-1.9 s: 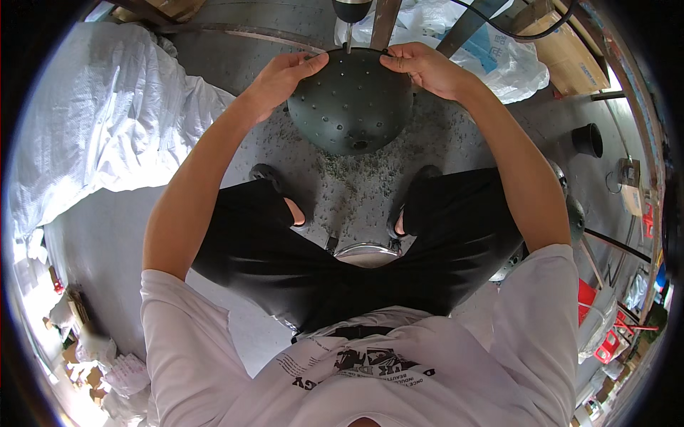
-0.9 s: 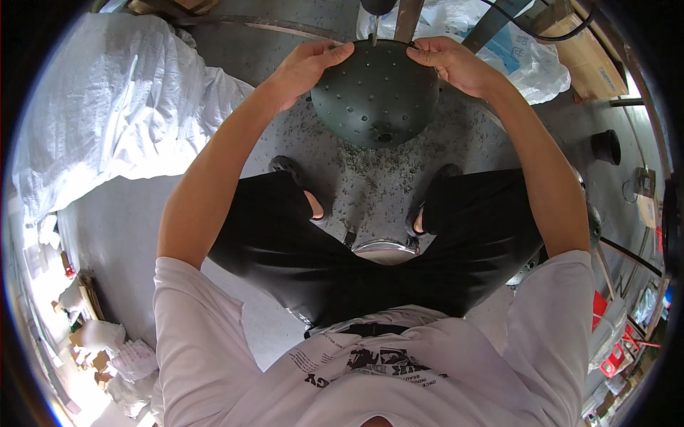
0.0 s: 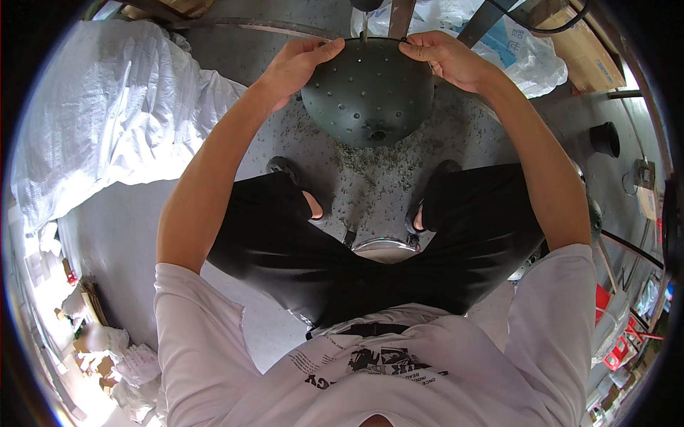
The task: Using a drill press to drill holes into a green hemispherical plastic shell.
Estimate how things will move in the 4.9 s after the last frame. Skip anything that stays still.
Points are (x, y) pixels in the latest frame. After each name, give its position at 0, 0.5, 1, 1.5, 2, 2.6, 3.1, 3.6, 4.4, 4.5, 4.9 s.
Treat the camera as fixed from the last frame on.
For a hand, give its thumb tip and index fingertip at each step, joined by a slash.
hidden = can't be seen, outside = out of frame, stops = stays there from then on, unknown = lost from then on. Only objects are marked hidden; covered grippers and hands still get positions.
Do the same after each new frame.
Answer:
dark green hemispherical plastic shell: (368, 92) (368, 93) (366, 95) (366, 84) (376, 108) (362, 106) (366, 101) (358, 94) (359, 87) stops
left hand: (342, 41)/(344, 57) (340, 41)/(344, 55) (337, 39)/(340, 54) (335, 26)/(344, 40) (348, 84)/(356, 78) (332, 93)/(332, 80) (332, 81)/(333, 73) (343, 85)/(332, 74) (348, 78)/(331, 51) stops
right hand: (395, 47)/(402, 59) (397, 43)/(402, 59) (398, 44)/(398, 52) (397, 33)/(392, 41) (388, 84)/(393, 81) (410, 96)/(402, 84) (402, 85)/(391, 75) (396, 86)/(394, 67) (385, 58)/(382, 54) stops

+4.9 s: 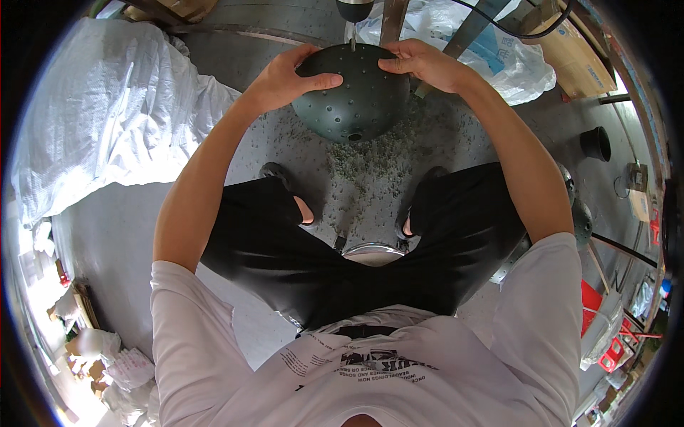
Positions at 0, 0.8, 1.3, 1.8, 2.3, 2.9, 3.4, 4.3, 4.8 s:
dark green hemispherical plastic shell: (351, 93) (349, 95) (347, 98) (345, 99) (360, 100) (348, 110) (357, 109) (357, 100) (356, 100)
left hand: (340, 82)/(324, 58) (337, 78)/(321, 59) (340, 76)/(325, 64) (334, 72)/(321, 61) (345, 99)/(338, 76) (327, 114)/(330, 90) (342, 112)/(337, 83) (345, 89)/(337, 58) unknown
right hand: (377, 64)/(373, 59) (375, 62)/(370, 62) (376, 61)/(373, 64) (374, 59)/(371, 66) (378, 73)/(379, 73) (394, 100)/(388, 84) (374, 82)/(365, 74) (384, 66)/(376, 65) (383, 64)/(380, 72)

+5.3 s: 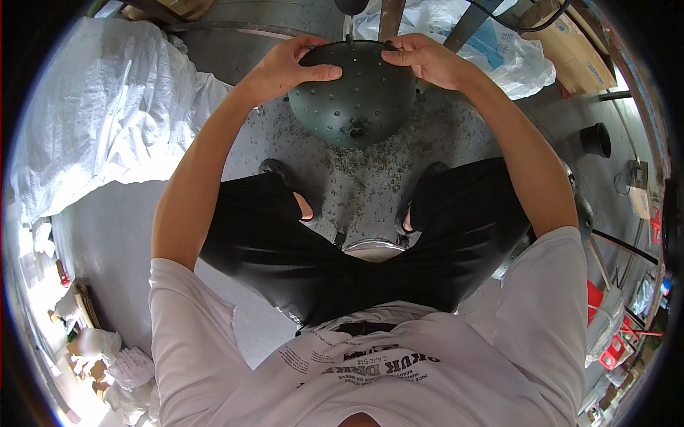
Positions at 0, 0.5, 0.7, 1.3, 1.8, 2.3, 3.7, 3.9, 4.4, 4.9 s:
dark green hemispherical plastic shell: (353, 93) (351, 90) (351, 85) (364, 100) (357, 97) (369, 104) (356, 89) (356, 87) (354, 87) (351, 91)
left hand: (340, 73)/(328, 46) (337, 73)/(325, 45) (335, 58)/(323, 33) (342, 106)/(341, 67) (331, 105)/(330, 83) (344, 109)/(343, 80) (336, 80)/(330, 65) (334, 78)/(327, 63) stops
right hand: (380, 54)/(374, 61) (380, 51)/(376, 57) (382, 38)/(379, 42) (373, 79)/(375, 72) (374, 64)/(368, 62) (385, 71)/(382, 64) (375, 53)/(379, 58) (375, 53)/(379, 56) (373, 50)/(379, 58) (374, 48)/(377, 63)

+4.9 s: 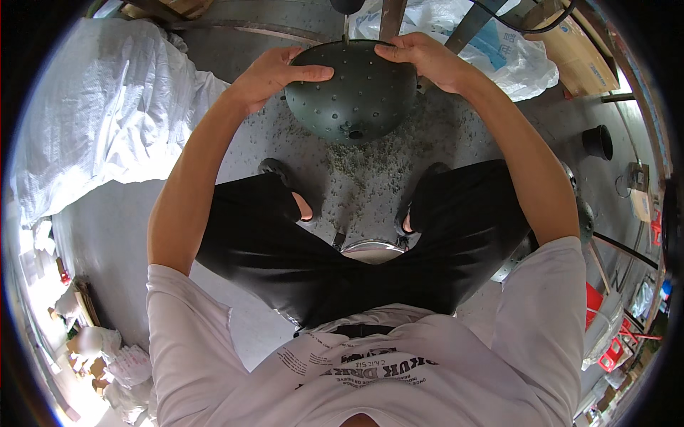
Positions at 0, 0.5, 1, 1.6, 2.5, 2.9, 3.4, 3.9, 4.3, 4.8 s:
dark green hemispherical plastic shell: (351, 92) (348, 91) (350, 92) (350, 114) (345, 86) stops
left hand: (330, 75)/(326, 67) (328, 71)/(324, 65) (332, 80)/(327, 69) (338, 122)/(341, 89) (328, 76)/(312, 58) (330, 70)/(313, 53) (328, 65)/(315, 56) stops
right hand: (374, 48)/(377, 63) (372, 49)/(377, 63) (371, 55)/(375, 68) (367, 82)/(369, 83) (374, 63)/(381, 63) (375, 57)/(382, 63) stops

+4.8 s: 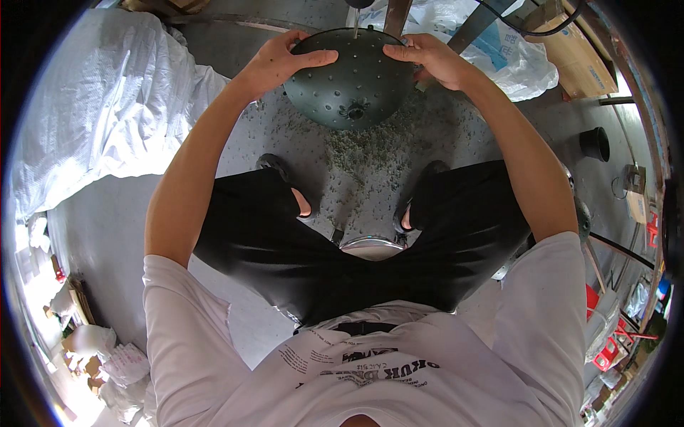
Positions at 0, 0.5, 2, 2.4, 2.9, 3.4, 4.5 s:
dark green hemispherical plastic shell: (349, 79) (348, 79) (363, 81) (360, 98) (349, 102) (364, 97) (355, 80)
left hand: (334, 57)/(317, 50) (334, 59)/(316, 48) (341, 81)/(330, 53) (350, 87)/(350, 66) (329, 66)/(332, 71) (336, 69)/(330, 66) (334, 74)/(324, 40)
right hand: (381, 50)/(387, 56) (381, 49)/(387, 57) (385, 67)/(393, 56) (377, 83)/(386, 67) (399, 93)/(397, 78) (385, 77)/(384, 67) (385, 60)/(389, 58)

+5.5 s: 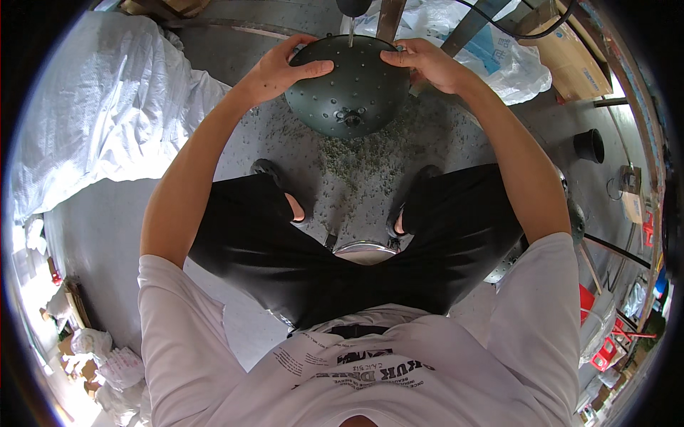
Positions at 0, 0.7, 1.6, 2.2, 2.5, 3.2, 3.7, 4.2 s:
dark green hemispherical plastic shell: (347, 86) (348, 87) (343, 93) (340, 96) (339, 97) (331, 94) (345, 89) (358, 108)
left hand: (330, 67)/(317, 44) (331, 67)/(315, 43) (329, 64)/(315, 48) (326, 61)/(312, 49) (322, 58)/(311, 52) (317, 58)/(308, 49) (330, 63)/(319, 48) (334, 112)/(333, 74)
right hand: (379, 54)/(377, 58) (379, 54)/(379, 58) (377, 55)/(377, 63) (375, 53)/(378, 69) (375, 52)/(379, 68) (372, 49)/(371, 65) (378, 53)/(377, 63) (373, 95)/(383, 69)

